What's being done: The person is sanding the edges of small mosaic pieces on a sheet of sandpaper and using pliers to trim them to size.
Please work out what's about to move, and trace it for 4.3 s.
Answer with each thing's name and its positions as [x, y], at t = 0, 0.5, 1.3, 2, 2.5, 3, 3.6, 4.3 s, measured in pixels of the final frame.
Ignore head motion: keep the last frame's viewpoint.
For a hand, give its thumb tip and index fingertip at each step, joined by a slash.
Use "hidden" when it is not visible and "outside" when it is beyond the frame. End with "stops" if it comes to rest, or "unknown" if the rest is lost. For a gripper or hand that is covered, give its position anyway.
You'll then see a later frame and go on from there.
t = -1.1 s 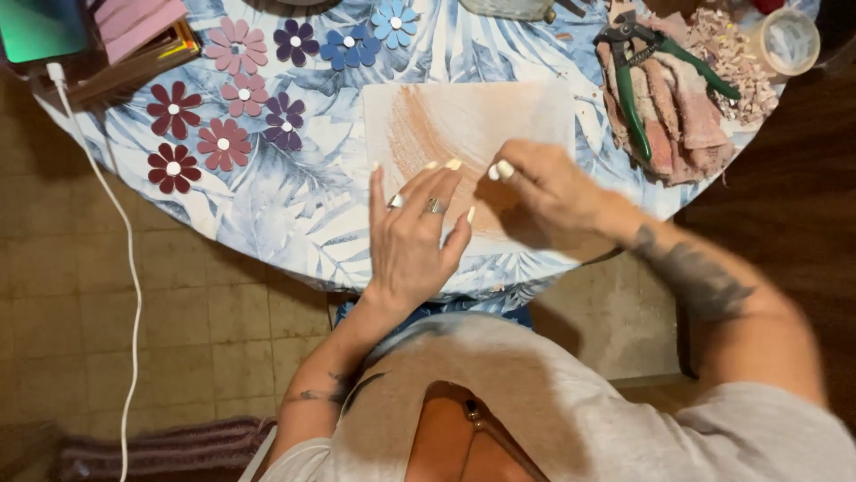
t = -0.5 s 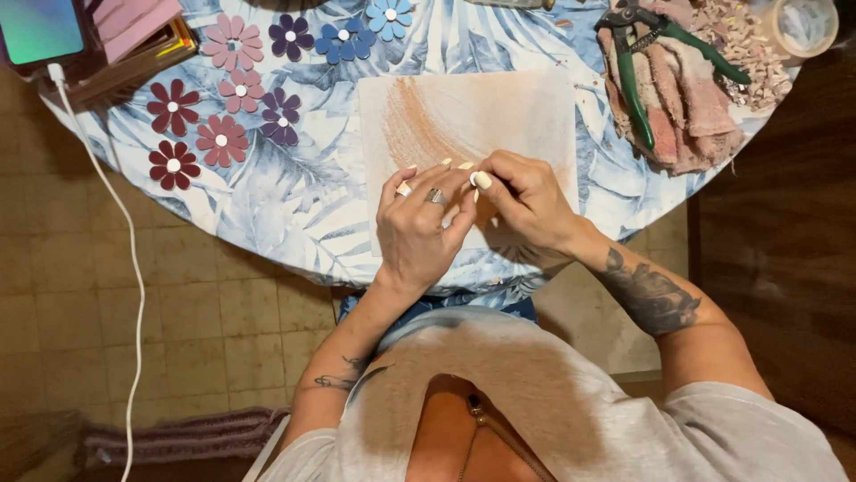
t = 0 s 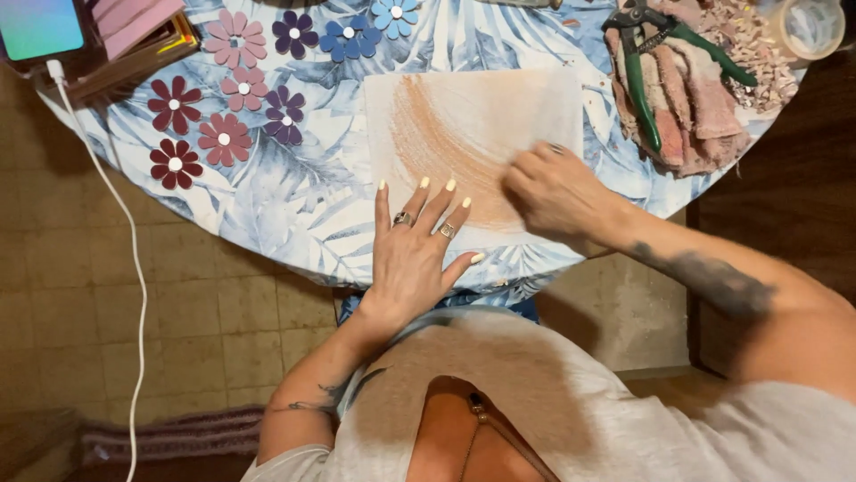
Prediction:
left hand: [479, 252]/[467, 204] [481, 262]/[464, 205] [484, 197]/[485, 164] [470, 238]/[456, 190] [467, 220]/[455, 179] [470, 202]/[474, 177] [474, 245]/[457, 202] [475, 259]/[455, 203]
right hand: [501, 187]/[510, 183] [478, 170]/[485, 166] [484, 178]/[478, 188] [393, 97]/[407, 98] [529, 174]/[533, 170] [477, 182]/[473, 196] [485, 187]/[491, 182] [502, 188]/[505, 182]

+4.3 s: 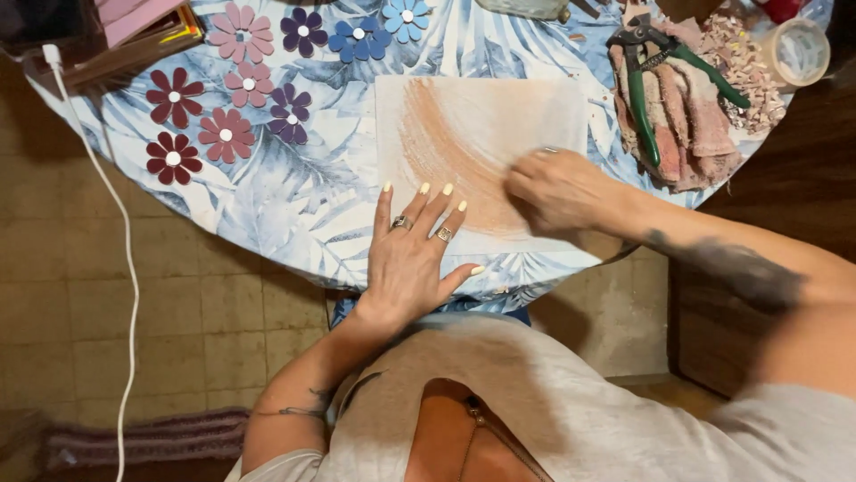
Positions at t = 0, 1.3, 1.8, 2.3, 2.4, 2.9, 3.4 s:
left hand: [482, 266]/[464, 210] [472, 213]/[465, 184] [468, 236]/[458, 197] [481, 205]/[479, 168] [484, 200]/[486, 166] [489, 198]/[492, 178] [476, 236]/[464, 195]
right hand: [509, 196]/[511, 190] [482, 159]/[486, 162] [461, 175]/[465, 168] [504, 173]/[496, 184] [502, 176]/[493, 187] [498, 178]/[493, 193] [447, 103]/[458, 112]

